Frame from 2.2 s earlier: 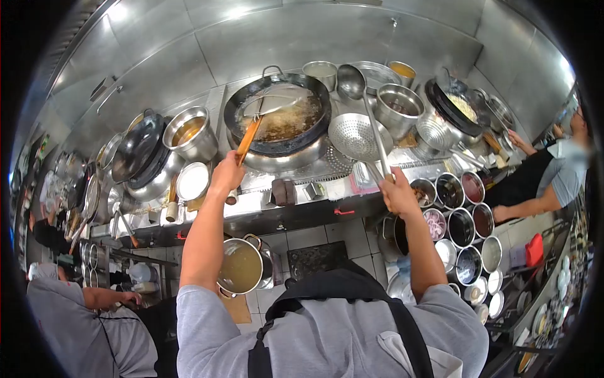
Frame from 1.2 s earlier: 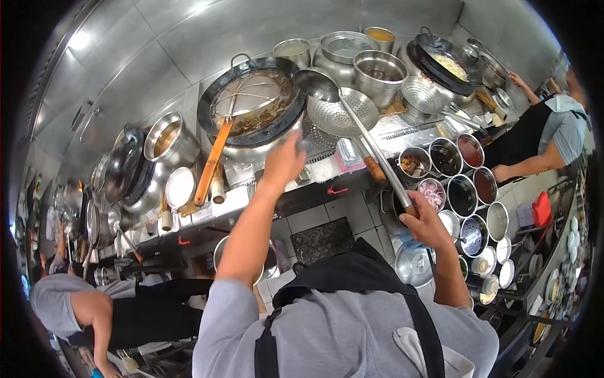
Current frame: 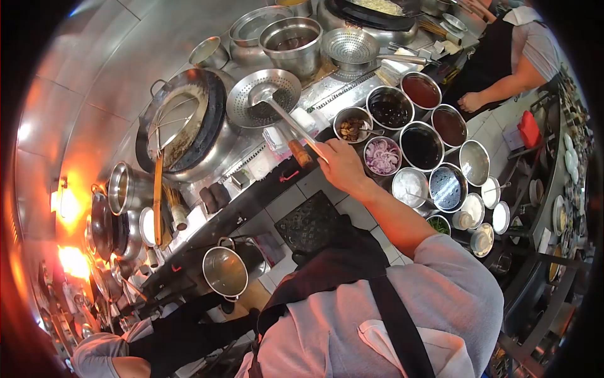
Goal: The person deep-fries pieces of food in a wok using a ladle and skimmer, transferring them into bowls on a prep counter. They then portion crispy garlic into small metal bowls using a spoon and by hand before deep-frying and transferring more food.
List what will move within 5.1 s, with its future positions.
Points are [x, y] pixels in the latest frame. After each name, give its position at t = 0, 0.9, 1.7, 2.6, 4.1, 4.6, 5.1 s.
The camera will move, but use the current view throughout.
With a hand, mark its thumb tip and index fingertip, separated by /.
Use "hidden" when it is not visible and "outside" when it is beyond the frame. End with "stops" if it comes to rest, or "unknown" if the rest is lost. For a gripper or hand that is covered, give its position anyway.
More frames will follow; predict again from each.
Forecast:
long steel ladle: [293, 123] [269, 197] [269, 197] [269, 197] [269, 197] [269, 197] hidden
small steel canister: [353, 126] [353, 126] [353, 126] hidden [347, 123] [237, 148] outside
metal spoon: [368, 130] hidden hidden hidden hidden [271, 124] [284, 375]
left hand: [293, 280]/[292, 280] [323, 316]/[323, 313] [326, 331]/[329, 330] [347, 313]/[350, 314] [307, 309]/[308, 307] [281, 307]/[286, 305] outside
right hand: [321, 162]/[318, 146] [372, 269]/[374, 264] [321, 226]/[322, 225] [297, 169]/[298, 172] [357, 128]/[356, 130] [257, 162]/[261, 155] outside

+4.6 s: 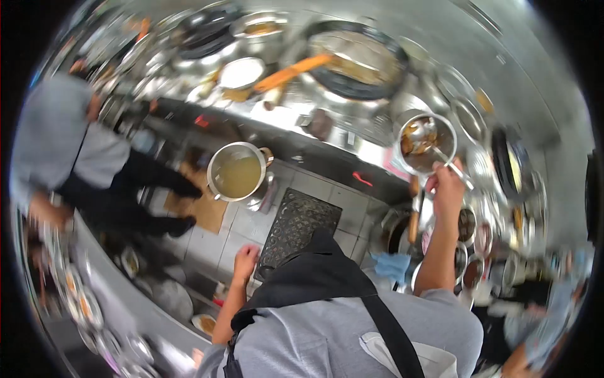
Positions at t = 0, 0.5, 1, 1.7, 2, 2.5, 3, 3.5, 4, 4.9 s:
small steel canister: [427, 142] [193, 326] outside outside [153, 369] [151, 367] [149, 366] [147, 370] [147, 372] [148, 362]
metal spoon: [442, 156] [205, 291] [202, 360] [184, 356] [166, 350] [151, 353] [155, 343] [158, 342] [150, 345] [151, 356]
small steel bowl: [140, 348] [140, 348] [140, 351] [159, 353] [168, 353] stops
left hand: [256, 248]/[258, 250] [198, 345]/[203, 349] outside outside outside outside [152, 376]/outside [153, 375]/outside [153, 377]/outside [154, 377]/outside
right hand: [435, 166]/[438, 166] [199, 317]/[195, 311] [155, 353]/[146, 348] [160, 359]/[159, 350] [162, 366]/[159, 362] [143, 356]/[142, 360] [145, 349]/[144, 353] [146, 353]/[146, 356] [142, 348]/[141, 352] [145, 367]/[136, 363]

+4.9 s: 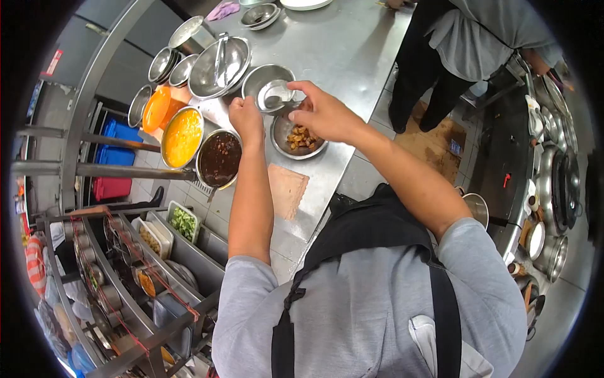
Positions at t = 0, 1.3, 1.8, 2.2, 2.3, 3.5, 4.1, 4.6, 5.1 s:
small steel canister: [270, 90] [233, 86] stops
metal spoon: [285, 99] hidden [259, 102] stops
large steel bowl of fried garlic: hidden [369, 80] hidden hidden hidden [298, 73] [232, 90] [256, 89] [268, 89]
left hand: [248, 100]/[246, 110] [346, 148]/[355, 136] [340, 147]/[348, 132] [337, 148]/[343, 133] [336, 147]/[343, 132] [255, 115]/[256, 108] [226, 131]/[225, 125] [252, 127]/[252, 124] [259, 126]/[262, 124]
right hand: [297, 116]/[294, 90] [382, 171]/[382, 170] [334, 84]/[336, 82] [342, 85]/[343, 84] [347, 84]/[347, 83] [345, 50]/[338, 54] [298, 80]/[297, 76] [276, 105]/[271, 95] [290, 110]/[291, 102]

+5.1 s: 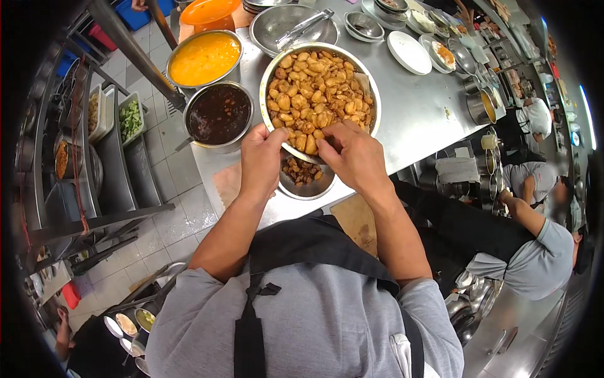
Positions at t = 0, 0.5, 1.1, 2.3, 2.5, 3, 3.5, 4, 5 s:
metal spoon: [295, 95] [295, 95] [295, 95] [394, 96] [368, 69] [348, 105] [369, 74] [359, 112] [374, 71]
large steel bowl of fried garlic: [320, 102] [319, 98] [301, 51] [307, 46] [318, 50] [329, 50] [334, 54] stops
left hand: [285, 128]/[289, 128] [279, 124]/[281, 117] [267, 81]/[266, 73] [273, 69]/[273, 73] [279, 68]/[279, 74] [287, 63]/[288, 70] [291, 66]/[291, 74] stops
right hand: [324, 144]/[330, 137] [461, 350]/[443, 343] [335, 176]/[341, 155] [415, 122]/[418, 117] [378, 95]/[380, 86] [361, 131]/[360, 118] [377, 103]/[377, 92] [375, 134]/[372, 122] [382, 100]/[381, 92]

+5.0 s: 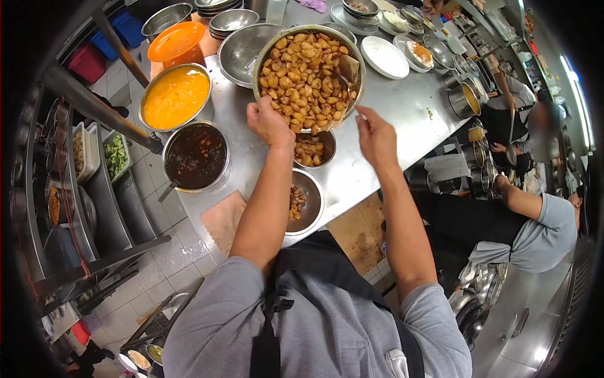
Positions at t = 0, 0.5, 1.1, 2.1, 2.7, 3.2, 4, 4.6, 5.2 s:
metal spoon: [350, 90] [352, 116] [339, 133] [325, 116] [327, 140] [333, 137] [343, 141] [350, 154] [356, 167]
large steel bowl of fried garlic: [309, 79] [308, 79] [308, 78] [315, 78] [312, 78] [311, 74] [297, 65] [377, 155] [380, 255]
left hand: [265, 97]/[265, 107] [265, 97]/[265, 108] [266, 94]/[267, 106] [271, 94]/[272, 105] [270, 92]/[270, 104] [270, 89]/[272, 98] [249, 76]/[249, 83] [332, 142]/[332, 145] [343, 250]/[348, 235]
right hand: [361, 120]/[359, 111] [367, 144]/[364, 134] [349, 152]/[348, 142] [348, 147]/[344, 135] [348, 164]/[342, 152] [354, 163]/[351, 151] [360, 162]/[353, 151] [419, 189]/[413, 186] [382, 283]/[384, 280]

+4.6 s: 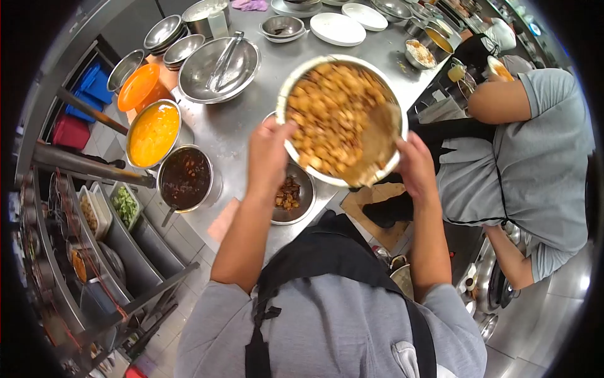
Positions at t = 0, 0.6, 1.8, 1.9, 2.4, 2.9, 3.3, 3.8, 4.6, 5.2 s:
metal spoon: [318, 129] [329, 139] [329, 139] [329, 139] [329, 139] [329, 139] [329, 139] [329, 139] [329, 139] [312, 150]
small steel bowl: [288, 195] [288, 195] [288, 195] [288, 195] [288, 195] [288, 195] [288, 195] [288, 195] [268, 198] [237, 159]
large steel bowl of fried garlic: [342, 120] [395, 223] [355, 140] hidden hidden hidden hidden hidden hidden hidden
fried garlic clove: [337, 126] [337, 126] [337, 126] [337, 126] [337, 126] [320, 123] [303, 120] hidden hidden hidden
left hand: [291, 123]/[292, 127] [350, 226]/[350, 210] [319, 254]/[320, 247] [320, 251]/[322, 244] [320, 242]/[321, 233] [331, 234]/[327, 228] [340, 230]/[338, 224] [269, 199]/[266, 200] [241, 214]/[238, 220] [213, 189]/[214, 190]
right hand: [400, 141]/[393, 139] [404, 250]/[406, 246] [347, 146]/[347, 147] [333, 141]/[337, 139] [343, 146]/[345, 144] [336, 134]/[335, 127] [322, 106]/[318, 102] [311, 156]/[313, 152] [303, 162]/[300, 145] [329, 159]/[322, 146]

